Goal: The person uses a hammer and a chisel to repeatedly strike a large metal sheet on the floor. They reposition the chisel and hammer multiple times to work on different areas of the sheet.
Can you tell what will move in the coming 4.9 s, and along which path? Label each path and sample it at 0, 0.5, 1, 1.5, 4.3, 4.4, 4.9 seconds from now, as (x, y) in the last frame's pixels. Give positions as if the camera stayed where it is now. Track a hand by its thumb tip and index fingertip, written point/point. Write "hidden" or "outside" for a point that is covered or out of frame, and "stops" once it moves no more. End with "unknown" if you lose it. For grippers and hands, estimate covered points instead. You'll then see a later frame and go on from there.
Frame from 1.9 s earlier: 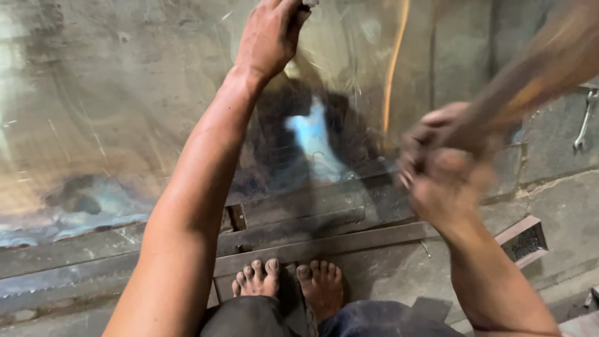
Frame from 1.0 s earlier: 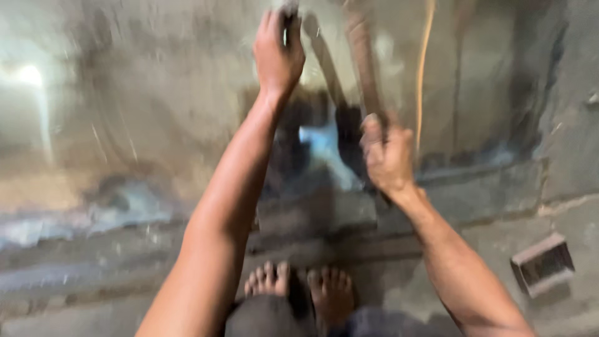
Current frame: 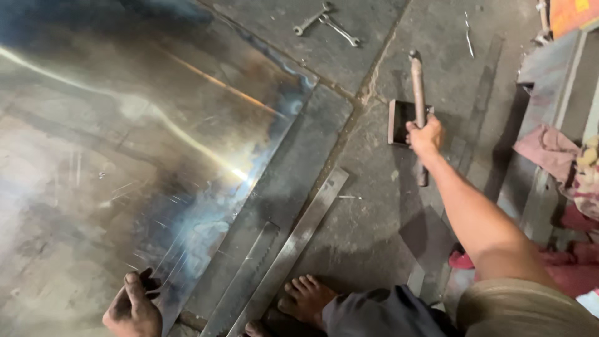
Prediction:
ball-peen hammer with wooden handle: (420, 110) (320, 126) (112, 219) outside outside outside outside
small steel chisel: (146, 284) outside hidden hidden hidden hidden hidden
left hand: (133, 274)/(147, 273) outside outside outside unknown
right hand: (406, 120)/(413, 119) (317, 149)/(334, 142) (142, 224)/(145, 211) outside outside outside outside

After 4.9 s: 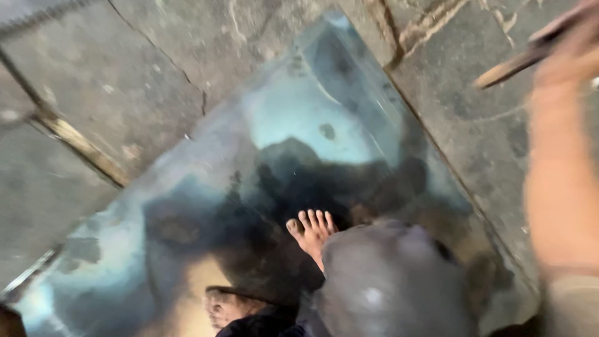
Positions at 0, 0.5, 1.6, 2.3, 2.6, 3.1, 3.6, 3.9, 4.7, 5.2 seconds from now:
ball-peen hammer with wooden handle: (552, 42) (473, 54) (395, 88) (399, 101) (404, 94) (405, 92) (394, 95) (384, 85) (338, 126) (339, 132)
small steel chisel: hidden (251, 95) (344, 45) (316, 44) (315, 42) (299, 39) (283, 37) (283, 38) (237, 79) (207, 106)
left hand: (199, 209)/(186, 198) (257, 84)/(255, 79) (342, 50)/(340, 46) (327, 48)/(322, 47) (327, 46)/(322, 43) (303, 11)/(302, 18) (294, 35)/(291, 34) (295, 39)/(291, 36) (143, 85)/(145, 96) (220, 105)/(212, 100)
right hand: (489, 40)/(499, 47) (452, 68)/(458, 80) (394, 103)/(404, 73) (397, 118)/(405, 89) (403, 118)/(414, 85) (403, 102)/(411, 72) (394, 113)/(399, 83) (388, 109)/(395, 74) (338, 132)/(334, 107) (340, 142)/(340, 115)

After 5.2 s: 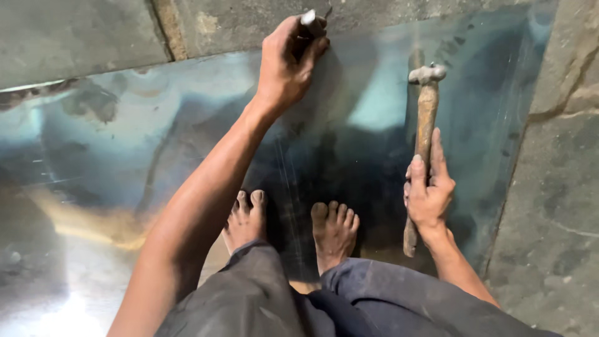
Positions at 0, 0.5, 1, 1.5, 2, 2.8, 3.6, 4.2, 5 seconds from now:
ball-peen hammer with wooden handle: (422, 150) (408, 146) (399, 147) (379, 153) (380, 156) (349, 141) (325, 166) (383, 138) (122, 56)
small steel chisel: (310, 26) (313, 35) (276, 61) (280, 74) (256, 73) (238, 72) (135, 156) (79, 203) (79, 251)
left hand: (324, 35)/(320, 23) (323, 46)/(321, 31) (291, 69)/(291, 53) (296, 83)/(293, 68) (270, 78)/(269, 71) (260, 80)/(257, 70) (266, 95)/(259, 86) (88, 199)/(85, 195) (70, 247)/(73, 249)
right hand: (415, 161)/(436, 132) (403, 184)/(431, 144) (398, 174)/(415, 135) (382, 185)/(395, 143) (383, 180)/(393, 138) (357, 170)/(357, 128) (341, 188)/(336, 151) (381, 151)/(386, 120) (137, 67)/(114, 34)

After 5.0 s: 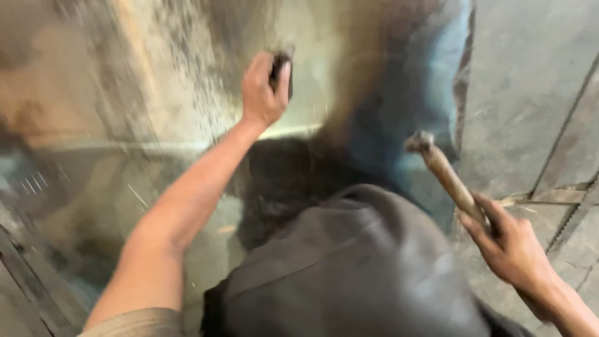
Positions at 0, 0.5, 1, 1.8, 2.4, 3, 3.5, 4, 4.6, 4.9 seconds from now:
ball-peen hammer with wooden handle: (465, 201) (393, 151) (360, 132) (370, 135) (418, 157) (442, 154) (431, 165) (459, 167) (434, 139) (473, 163)
small steel chisel: (280, 71) (285, 94) (301, 110) (314, 104) (338, 81) (354, 81) (358, 89) (370, 71) (384, 91) (394, 72)
left hand: (289, 66)/(282, 63) (297, 95)/(296, 87) (305, 103)/(305, 93) (317, 105)/(322, 93) (351, 88)/(349, 76) (368, 88)/(369, 78) (365, 94)/(370, 80) (381, 79)/(382, 71) (383, 95)/(391, 85) (404, 77)/(405, 69)
right hand: (465, 221)/(476, 199) (392, 169)/(397, 144) (374, 168)/(372, 130) (383, 170)/(386, 133) (421, 184)/(433, 150) (438, 178)/(456, 140) (435, 187)/(450, 153) (453, 189)/(475, 155) (442, 179)/(464, 141) (468, 187)/(494, 155)

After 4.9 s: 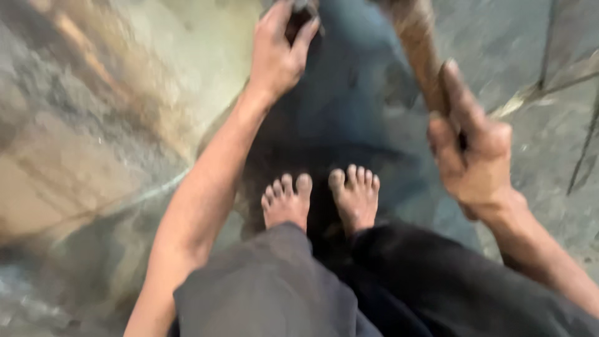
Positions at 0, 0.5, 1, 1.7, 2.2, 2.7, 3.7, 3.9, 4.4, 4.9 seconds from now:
ball-peen hammer with wooden handle: (431, 89) (427, 121) (463, 89) (437, 67) (470, 92) (451, 69) (159, 187) (135, 266) outside outside
small steel chisel: (299, 16) (313, 36) outside (360, 10) outside (308, 142) outside (229, 333) (163, 321) (164, 328)
left hand: (314, 16)/(310, 6) (313, 42)/(317, 20) outside (365, 5)/outside outside unknown
right hand: (436, 121)/(452, 68) (432, 140)/(444, 95) (460, 119)/(487, 67) (446, 105)/(467, 49) (467, 119)/(495, 70) (455, 96)/(482, 39) (177, 199)/(182, 185) (159, 270)/(157, 258) outside outside

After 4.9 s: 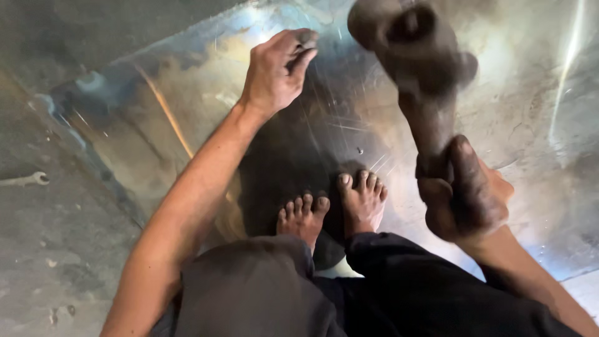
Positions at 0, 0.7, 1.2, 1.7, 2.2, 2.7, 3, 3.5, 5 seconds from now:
ball-peen hammer with wooden handle: (432, 126) (396, 118) (388, 110) (385, 120) (384, 105) (360, 102) (331, 79) (386, 58) (184, 130)
small steel chisel: (303, 44) (281, 45) (265, 32) (267, 50) (199, 16) (201, 14) (216, 15) (72, 82) (73, 133)
left hand: (311, 51)/(308, 40) (295, 49)/(291, 38) (288, 46)/(285, 33) (279, 54)/(275, 41) (222, 9)/(222, 18) (213, 5)/(213, 5) (230, 18)/(220, 4) (78, 65)/(80, 66) (80, 125)/(73, 121)
right hand: (423, 156)/(443, 119) (403, 144)/(411, 99) (390, 134)/(393, 88) (396, 147)/(400, 102) (387, 128)/(392, 82) (368, 126)/(366, 78) (340, 110)/(330, 67) (404, 98)/(401, 42) (193, 140)/(160, 101)

